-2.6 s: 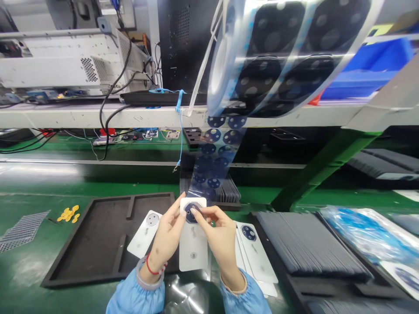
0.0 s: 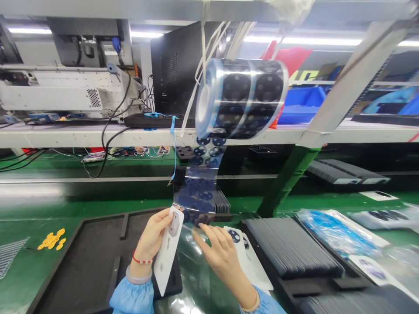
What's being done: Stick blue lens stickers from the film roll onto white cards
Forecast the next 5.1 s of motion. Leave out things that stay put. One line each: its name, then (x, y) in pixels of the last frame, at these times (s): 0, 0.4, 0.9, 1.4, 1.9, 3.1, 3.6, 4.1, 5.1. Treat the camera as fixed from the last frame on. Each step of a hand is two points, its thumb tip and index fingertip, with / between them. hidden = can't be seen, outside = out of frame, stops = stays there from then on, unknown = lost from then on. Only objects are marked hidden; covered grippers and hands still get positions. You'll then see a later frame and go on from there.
white phone back card: (168, 250) (173, 257) (178, 258) (171, 251) (180, 293) (198, 247) (199, 251) (193, 256) (195, 261)
round blue lens sticker: hidden (203, 232) (218, 224) (234, 215) (197, 228) (193, 229) (194, 230) (195, 236) (195, 237)
left hand: (174, 213)/(179, 209) (180, 218)/(185, 212) (187, 225)/(188, 217) (178, 223)/(174, 217) (191, 278)/(191, 228) (189, 223)/(186, 210) (191, 227)/(187, 211) (189, 229)/(184, 214) (190, 231)/(188, 215)
right hand: (207, 236)/(194, 232) (214, 235)/(202, 219) (211, 236)/(208, 223) (240, 220)/(240, 220) (197, 242)/(205, 230) (196, 226)/(199, 231) (198, 227)/(201, 231) (196, 231)/(200, 234) (196, 232)/(200, 237)

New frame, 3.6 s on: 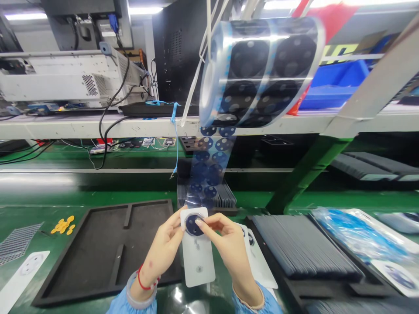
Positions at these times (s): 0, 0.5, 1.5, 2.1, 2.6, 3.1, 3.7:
white phone back card: (197, 248) (192, 252) (193, 258) (192, 257) (193, 255) (194, 242) (196, 245)
right hand: (198, 223)/(202, 226) (196, 227)/(200, 230) (195, 228)/(200, 232) (195, 226)/(199, 230) (195, 226)/(199, 230) (195, 222)/(229, 200) (194, 225)/(192, 205)

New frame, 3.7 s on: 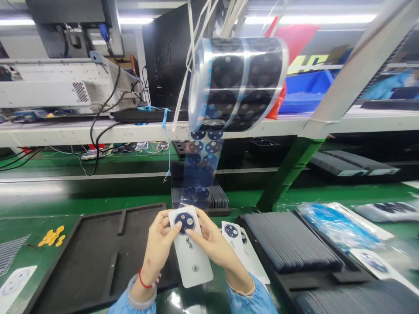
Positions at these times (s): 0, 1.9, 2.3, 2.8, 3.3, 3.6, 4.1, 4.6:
white phone back card: (191, 247) (244, 256) (237, 250) (242, 247) hidden hidden hidden hidden
round blue lens sticker: (185, 222) (242, 237) (239, 236) (240, 235) hidden hidden hidden hidden
pile of white phone back cards: (254, 263) (254, 263) (254, 263) (238, 270) hidden hidden hidden hidden
stack of dark grey phone back cards: hidden hidden hidden hidden hidden hidden (220, 253) (233, 259)
left hand: (183, 222)/(177, 215) (250, 272)/(260, 256) unknown
right hand: (188, 227)/(185, 208) outside/(417, 252) (231, 266)/(252, 248) (232, 257)/(240, 236) (245, 246)/(240, 219) (248, 238)/(233, 220) (232, 259)/(222, 239) (242, 267)/(244, 257)

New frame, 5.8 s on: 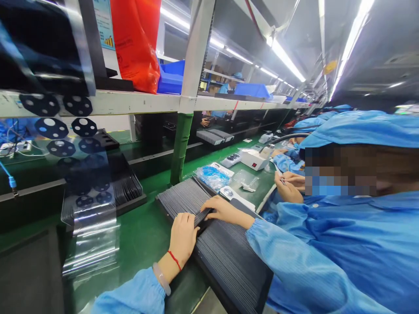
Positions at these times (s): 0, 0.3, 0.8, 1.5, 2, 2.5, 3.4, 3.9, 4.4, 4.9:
stack of dark grey phone back cards: (200, 218) (201, 218) (207, 212) (207, 218) (174, 219) (164, 233) (157, 234) (152, 260) (157, 249) (167, 246)
left hand: (195, 228)/(194, 222) (195, 225)/(195, 219) (204, 223)/(201, 215) (195, 227)/(196, 219) (163, 231)/(157, 224) (142, 246)/(140, 238) (139, 248)/(135, 239) (138, 280)/(139, 257) (147, 255)/(141, 235) (155, 245)/(150, 235)
right hand: (204, 220)/(202, 212) (205, 217)/(204, 212) (212, 210)/(210, 206) (217, 182)/(216, 183) (198, 187)/(199, 191) unknown

